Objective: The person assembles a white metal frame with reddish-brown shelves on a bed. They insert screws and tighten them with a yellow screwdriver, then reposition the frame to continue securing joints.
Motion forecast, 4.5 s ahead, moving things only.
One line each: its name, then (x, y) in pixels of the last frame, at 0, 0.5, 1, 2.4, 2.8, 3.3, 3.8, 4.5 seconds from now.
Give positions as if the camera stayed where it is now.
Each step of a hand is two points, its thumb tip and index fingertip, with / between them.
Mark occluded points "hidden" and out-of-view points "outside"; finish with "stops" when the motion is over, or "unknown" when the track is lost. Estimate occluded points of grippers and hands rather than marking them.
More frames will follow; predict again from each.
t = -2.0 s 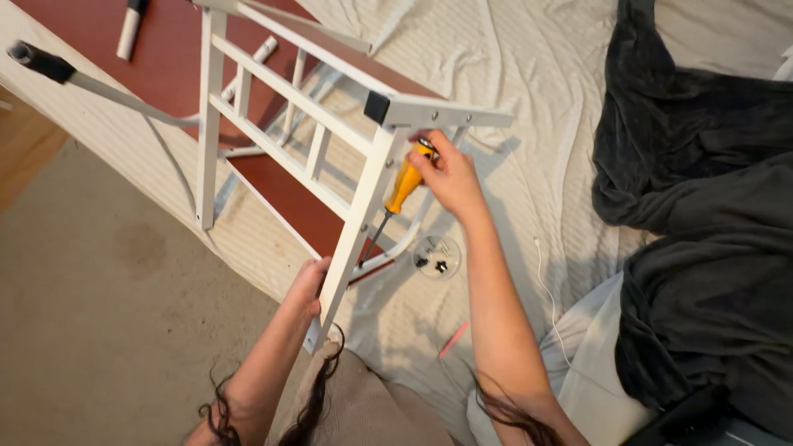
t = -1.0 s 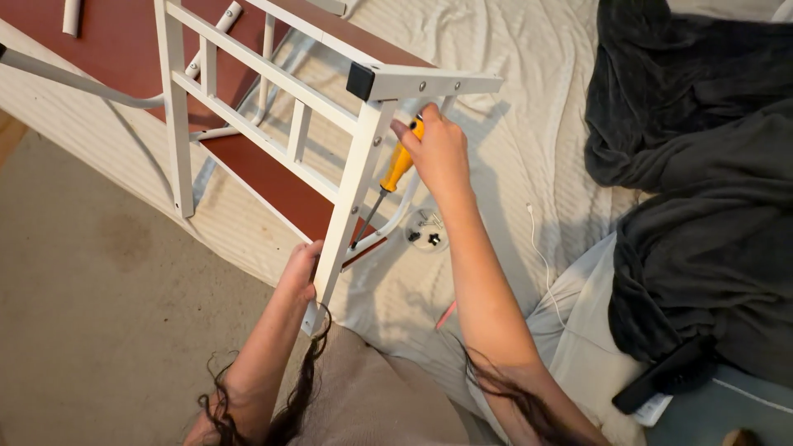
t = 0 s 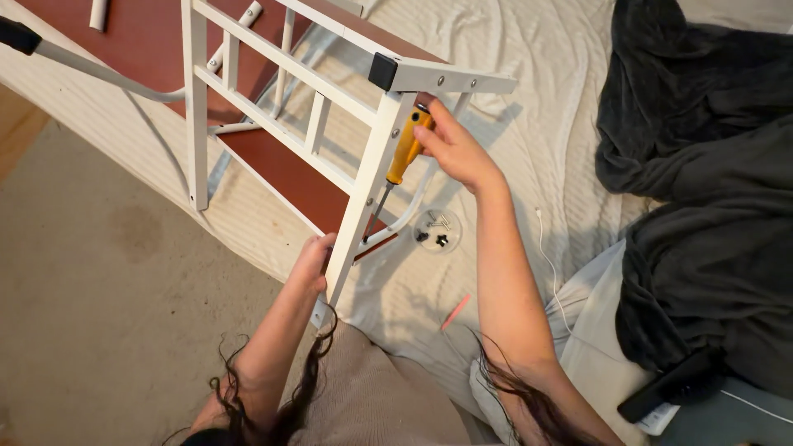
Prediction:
yellow screwdriver: (395, 176) (394, 174) (392, 176) (393, 171) (401, 175) (401, 173) (396, 170) (420, 140)
right hand: (412, 133)/(412, 103) (405, 128)/(407, 108) (404, 131)/(403, 97) (404, 140)/(407, 100) (405, 137)/(427, 100) (410, 140)/(427, 113) (399, 130)/(417, 89) (449, 115)/(465, 95)

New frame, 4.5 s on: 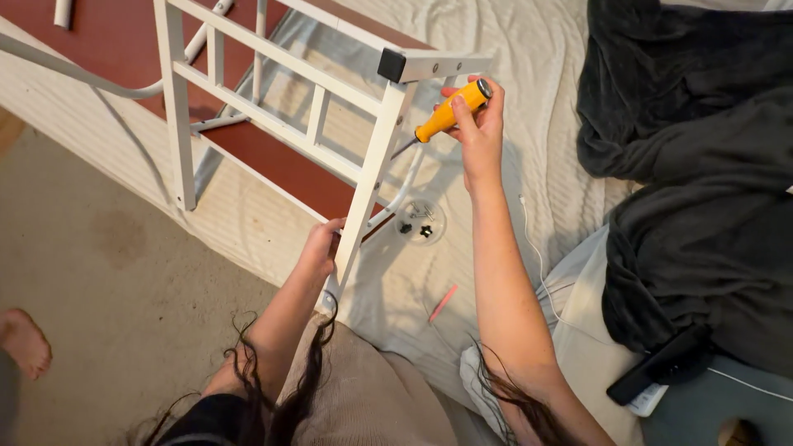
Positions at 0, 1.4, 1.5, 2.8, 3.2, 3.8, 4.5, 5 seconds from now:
white metal frame with reddish-brown shelves: (315, 109) (317, 115) (317, 113) (324, 126) (326, 101) stops
yellow screwdriver: (429, 129) (445, 249) (444, 253) (478, 306) (471, 373) (214, 351) (126, 290) (187, 232)
clear plastic container of screws and knobs: (420, 223) (427, 201) (426, 205) (452, 237) (437, 260) (264, 235) (202, 221) (219, 203)
left hand: (344, 222)/(351, 228) (358, 224)/(359, 227) (361, 221)/(361, 225) (354, 214)/(345, 208) (314, 229)/(321, 209) (122, 216)/(155, 193) (117, 195)/(146, 178) (184, 188)/(198, 174)
right hand: (458, 103)/(472, 83) (430, 216)/(435, 216) (430, 219)/(436, 218) (471, 242)/(476, 244) (459, 256)/(468, 257) (320, 234)/(332, 234) (245, 217)/(261, 217) (253, 203)/(265, 201)

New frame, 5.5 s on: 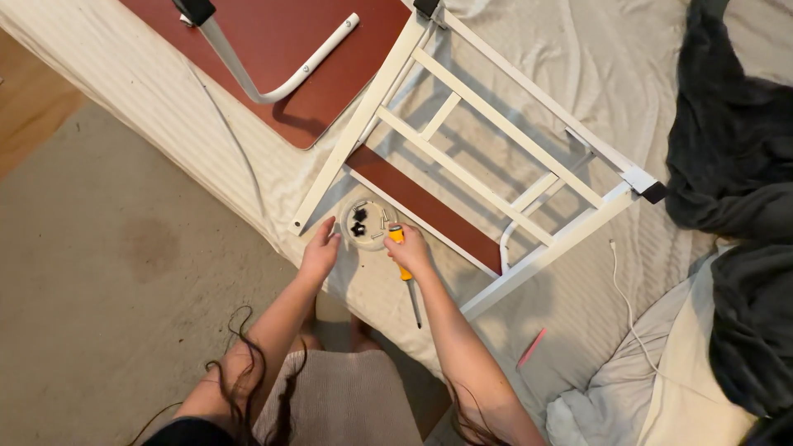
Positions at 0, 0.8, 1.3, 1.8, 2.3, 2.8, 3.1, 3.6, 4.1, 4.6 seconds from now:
white metal frame with reddish-brown shelves: (473, 154) (473, 154) (473, 154) (473, 154) (466, 161) (462, 165) (461, 165) (459, 168) (489, 180) (488, 198)
yellow screwdriver: (406, 274) (404, 257) stops
left hand: (337, 236)/(333, 218) (348, 245)/(345, 229) (344, 209)/(339, 187) (362, 110)/(313, 66) (376, 109)/(368, 104) (370, 111)/(367, 105) (370, 104)/(366, 95) (365, 106)/(362, 100) (376, 107)/(375, 89) (360, 120)/(357, 118)
right hand: (386, 242)/(390, 231) (376, 241)/(374, 237) (360, 233)/(360, 225) (393, 188)/(391, 181) (404, 195)/(402, 193) (399, 181)/(398, 178) (421, 185)/(425, 181) (421, 172)/(423, 174) (430, 160)/(436, 163) (445, 156)/(448, 159)

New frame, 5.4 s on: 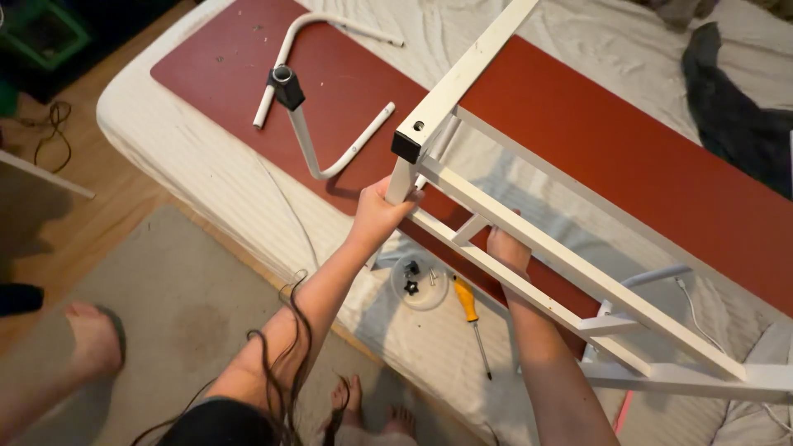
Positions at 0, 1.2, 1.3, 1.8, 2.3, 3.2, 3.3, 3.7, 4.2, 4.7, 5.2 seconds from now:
white metal frame with reddish-brown shelves: (533, 254) (545, 220) (544, 220) (522, 210) (512, 221) (517, 214) (517, 215) (516, 220) (512, 227) (512, 226) (494, 255)
left hand: (419, 194)/(415, 189) (404, 197)/(400, 198) (407, 200)/(403, 201) (411, 232)/(399, 218) (388, 254)/(391, 219) (382, 236)/(387, 231) (383, 236)/(384, 226) (383, 245)/(382, 231) (383, 251)/(381, 247) stops
right hand: (497, 216)/(507, 214) (478, 204)/(488, 206) (465, 200)/(472, 198) (468, 182)/(472, 175) (463, 192)/(462, 185) (453, 193)/(469, 186) (454, 193)/(475, 180) (462, 189)/(465, 180) (445, 183)/(450, 173) (441, 181)/(443, 178) (425, 177)/(427, 172)

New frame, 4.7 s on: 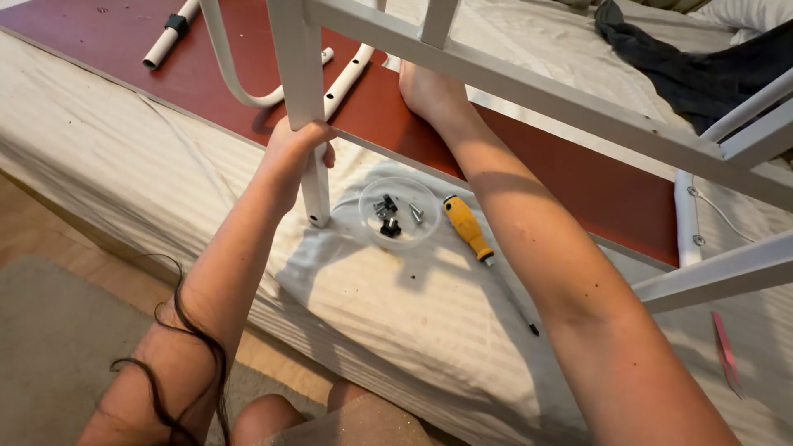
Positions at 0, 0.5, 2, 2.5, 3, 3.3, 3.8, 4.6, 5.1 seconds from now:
white metal frame with reddish-brown shelves: (527, 77) (520, 87) (546, 179) (536, 175) (528, 99) (530, 80) (532, 58) (545, 69) (560, 61)
left hand: (330, 130)/(328, 132) (324, 134)/(329, 133) (331, 125)/(334, 126) (325, 125)/(326, 127) (321, 120)/(321, 127) (319, 132)/(325, 137) (319, 133)/(322, 145) (323, 133)/(322, 147) (328, 137)/(328, 152)
right hand: (409, 50)/(410, 55) (386, 31)/(387, 29) unknown

